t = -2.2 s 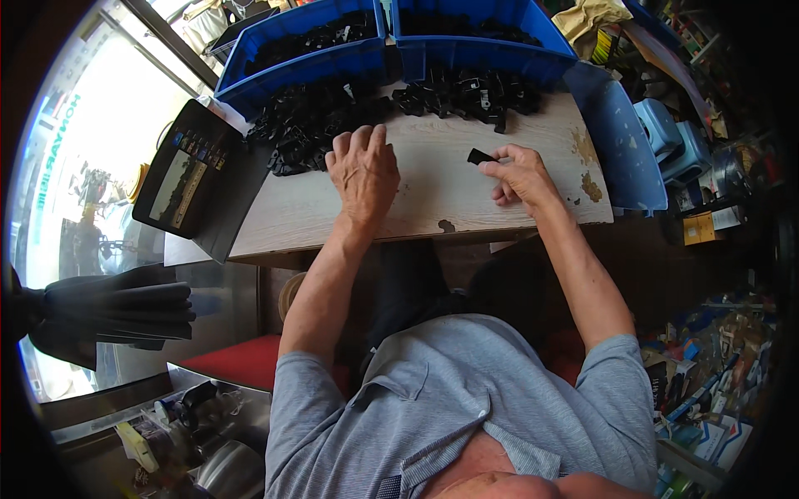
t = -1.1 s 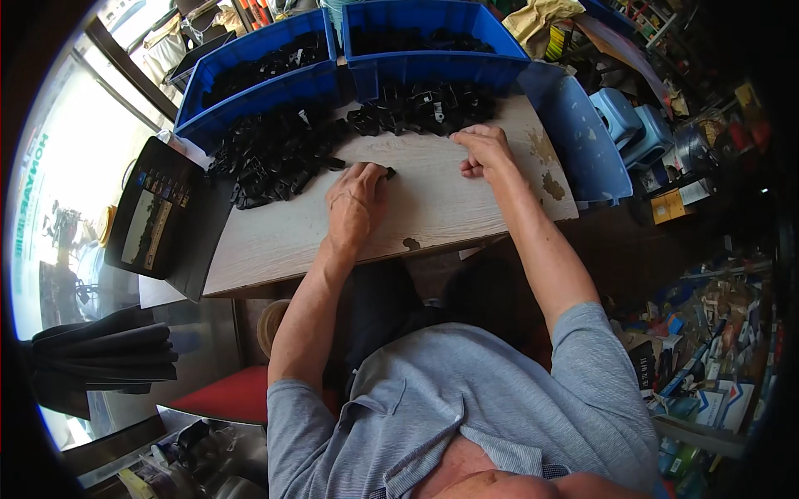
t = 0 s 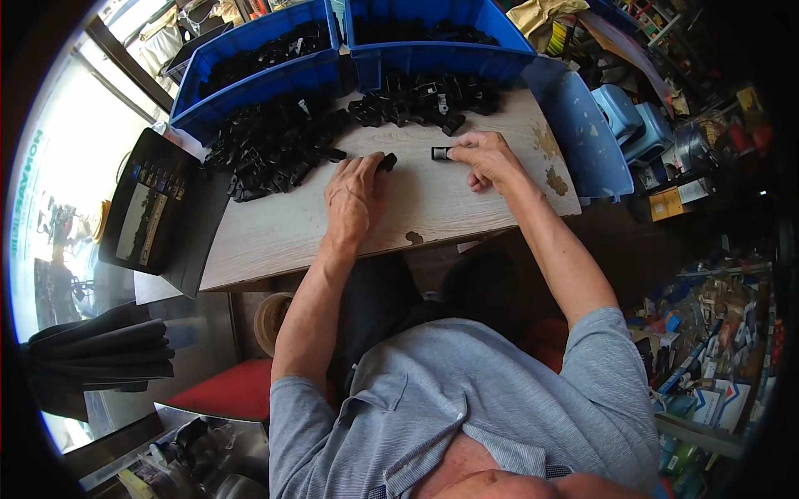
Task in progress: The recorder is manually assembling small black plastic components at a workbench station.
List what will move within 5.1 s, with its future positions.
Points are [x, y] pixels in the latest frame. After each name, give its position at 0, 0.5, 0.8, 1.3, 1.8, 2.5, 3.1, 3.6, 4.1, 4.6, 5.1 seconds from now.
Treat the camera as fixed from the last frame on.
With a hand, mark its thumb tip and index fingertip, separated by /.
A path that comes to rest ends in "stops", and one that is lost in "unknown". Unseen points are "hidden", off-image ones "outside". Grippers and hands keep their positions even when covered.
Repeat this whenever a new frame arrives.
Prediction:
black plastic cover: [387, 162] [430, 159] [438, 158] [447, 154] [450, 158] hidden hidden hidden hidden hidden hidden
black plastic clip base: [442, 153] [443, 161] [446, 159] [451, 155] [456, 162] hidden hidden hidden hidden hidden hidden
black plastic cover: [335, 155] [335, 155] [335, 155] [335, 155] [351, 156] [373, 159] [374, 158] [427, 151] [442, 159] stops
black plastic clip base: [453, 124] [453, 124] [453, 124] [453, 124] [453, 124] [453, 124] [445, 141] [442, 156] [451, 158] stops
left hand: [380, 174]/[380, 155] [415, 165]/[427, 149] [423, 164]/[440, 149] [429, 170]/[446, 149] [351, 164]/[360, 141] [357, 182]/[368, 155] [363, 172]/[366, 151] [408, 162]/[413, 144] [421, 167]/[434, 152] [437, 160]/[452, 144] [433, 165]/[448, 143]
right hand: [450, 152]/[453, 148] [445, 173]/[442, 157] [441, 169]/[439, 154] [448, 167]/[443, 155] [455, 169]/[461, 161] [478, 134]/[480, 115] [452, 140]/[453, 134] [439, 168]/[441, 155] [442, 171]/[440, 158] [456, 162]/[448, 150] [456, 163]/[451, 153]

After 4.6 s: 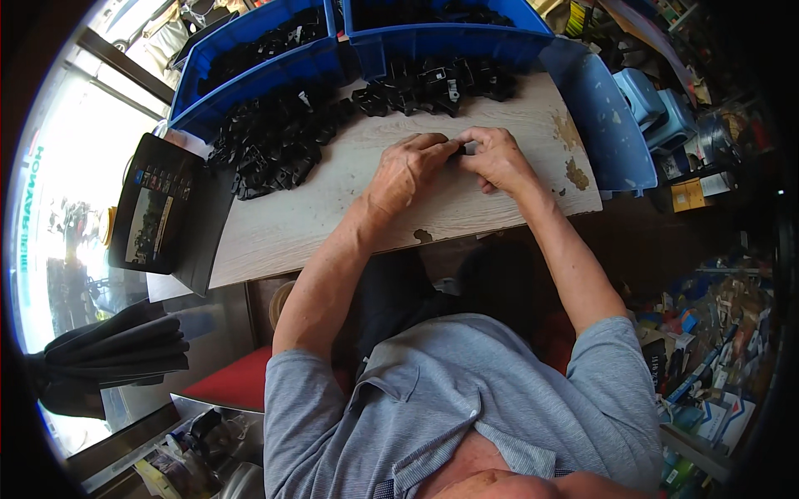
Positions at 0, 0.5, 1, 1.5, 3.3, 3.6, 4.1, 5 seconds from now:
black plastic cover: [457, 151] [454, 153] [464, 146] [537, 109] hidden hidden hidden hidden
black plastic clip base: [464, 150] [463, 152] [474, 152] [543, 115] hidden hidden hidden hidden
black plastic cover: hidden hidden hidden [338, 162] [382, 154] [379, 156] [373, 159] [415, 165]
black plastic clip base: hidden hidden hidden hidden [487, 100] [462, 134] [452, 142] [429, 162]
left hand: [442, 160]/[458, 143] [436, 168]/[452, 142] [317, 180]/[316, 161] [332, 168]/[340, 151] [371, 169]/[374, 147] [372, 168]/[371, 148] [368, 171]/[366, 153] [396, 174]/[411, 156]
right hand: [463, 162]/[455, 147] [462, 164]/[458, 151] [471, 161]/[479, 152] [541, 118]/[543, 119] [483, 105]/[489, 101] [457, 148]/[464, 143] [458, 152]/[455, 125] [424, 175]/[419, 159]

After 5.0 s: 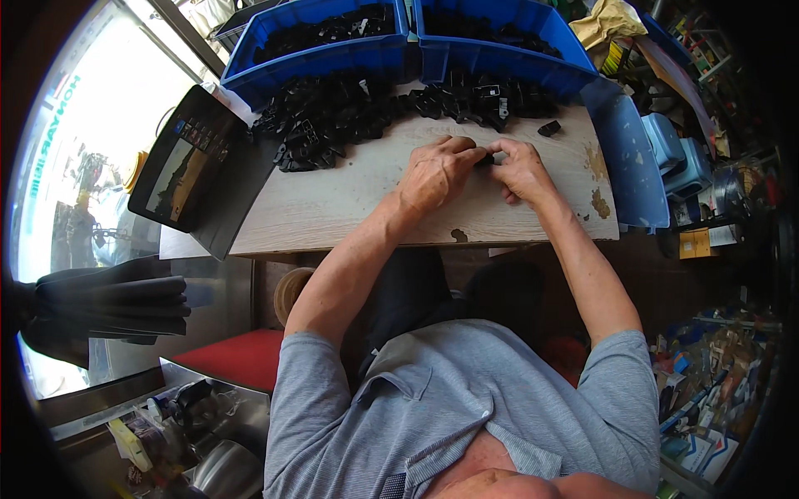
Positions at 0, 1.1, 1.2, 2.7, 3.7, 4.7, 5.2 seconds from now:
black plastic cover: [484, 158] [532, 147] [540, 145] hidden hidden hidden hidden
black plastic clip base: [493, 160] [537, 151] [546, 150] hidden hidden hidden hidden
black plastic clip base: [549, 128] [549, 128] [549, 128] [548, 139] [505, 173] [513, 166] [507, 170]
black plastic cover: hidden hidden hidden [437, 139] [496, 170] [517, 162] [506, 167]
left hand: [466, 163]/[482, 150] [387, 140]/[392, 122] [387, 142]/[393, 124] [426, 150]/[433, 133] [482, 171]/[492, 156] [498, 164]/[517, 153] [491, 173]/[507, 153]
right hand: [488, 170]/[483, 156] [539, 156]/[542, 154] [546, 154]/[549, 153] [556, 134]/[558, 132] [499, 186]/[500, 173] [513, 172]/[508, 161] [515, 181]/[513, 169]

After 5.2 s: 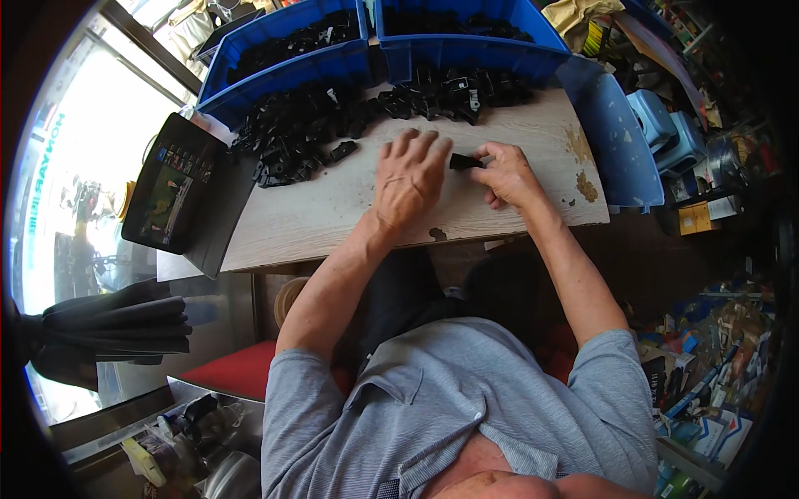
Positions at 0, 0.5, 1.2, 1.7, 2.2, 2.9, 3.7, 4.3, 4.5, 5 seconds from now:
black plastic clip base: [471, 162] [530, 124] hidden hidden hidden hidden hidden hidden hidden hidden
black plastic cover: [459, 161] [525, 119] hidden hidden hidden hidden hidden hidden hidden hidden
black plastic cover: [342, 151] [380, 149] [387, 145] [376, 139] [373, 140] [439, 155] [475, 162] [536, 115] hidden hidden
black plastic clip base: hidden hidden [529, 89] [513, 99] [495, 136] [458, 166] [483, 164] [548, 119] hidden hidden
black plastic cover: hidden hidden hidden hidden hidden hidden hidden [372, 127] [375, 128] [411, 126]
left hand: [442, 170]/[455, 147] [374, 162]/[382, 139] [383, 151]/[384, 131] [364, 140]/[363, 131] [361, 148]/[358, 142] [425, 169]/[431, 150] [462, 181]/[475, 159] [373, 130]/[367, 124] [377, 131]/[367, 128] [404, 137]/[405, 122]
right hand: [470, 174]/[469, 162] [529, 128]/[531, 128] [517, 96]/[529, 80] [510, 103]/[519, 103] [493, 145]/[503, 141] [460, 178]/[462, 164] [477, 174]/[475, 161] [542, 122]/[546, 123] [566, 103]/[569, 107] [514, 69]/[522, 72]

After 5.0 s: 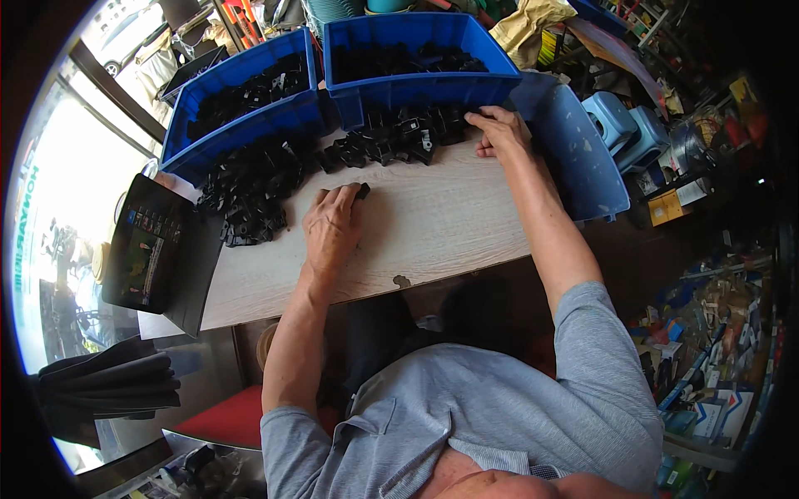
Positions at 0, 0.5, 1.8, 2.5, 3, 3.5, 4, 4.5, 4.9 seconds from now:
black plastic cover: [362, 191] [345, 193] [423, 215] [515, 151] hidden hidden hidden hidden hidden
black plastic clip base: [476, 117] [480, 146] [428, 214] [518, 156] hidden hidden hidden hidden hidden
black plastic cover: hidden hidden hidden [304, 219] [329, 208] [331, 221] [407, 209] [402, 226] [407, 230]
black plastic clip base: hidden hidden hidden [485, 148] [481, 143] [482, 167] [419, 222] [412, 229] [409, 235]
left hand: [356, 203]/[355, 189] [344, 204]/[342, 185] [402, 234]/[421, 207] [307, 245]/[312, 220] [328, 243]/[330, 211] [329, 229]/[324, 212] [405, 217]/[406, 202] [391, 233]/[398, 216] [392, 240]/[403, 223]
right hand: [466, 114]/[476, 113] [483, 150]/[487, 150] [425, 226]/[422, 208] [515, 162]/[517, 163] [481, 145]/[493, 136] [490, 172]/[497, 177] [415, 232]/[418, 225] [403, 241]/[405, 226] [404, 243]/[400, 230]

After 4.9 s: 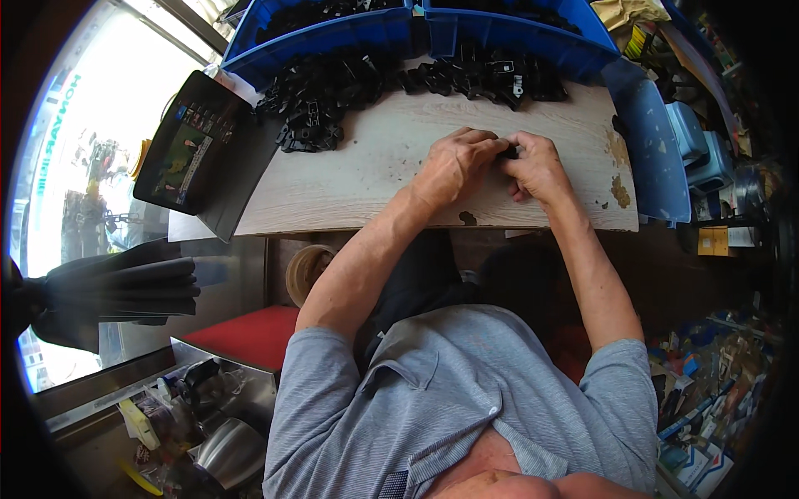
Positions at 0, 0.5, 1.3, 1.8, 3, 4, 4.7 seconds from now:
black plastic cover: [507, 151] [505, 158] [528, 144] hidden hidden hidden hidden
black plastic clip base: [513, 152] [509, 158] [541, 153] hidden hidden hidden hidden
black plastic cover: hidden hidden hidden [315, 137] [440, 124] [497, 126] [528, 135]
black plastic clip base: hidden hidden hidden hidden [589, 89] [514, 137] [535, 137]
left hand: [491, 156]/[506, 141] [484, 172]/[502, 151] [334, 134]/[329, 106] [318, 138]/[315, 123] [432, 145]/[435, 133] [483, 135]/[490, 112] [512, 137]/[529, 123]
right hand: [499, 164]/[497, 151] [499, 169]/[493, 153] [530, 158]/[533, 147] [625, 128]/[627, 130] [571, 101]/[576, 100] [517, 147]/[520, 136] [530, 148]/[526, 133]

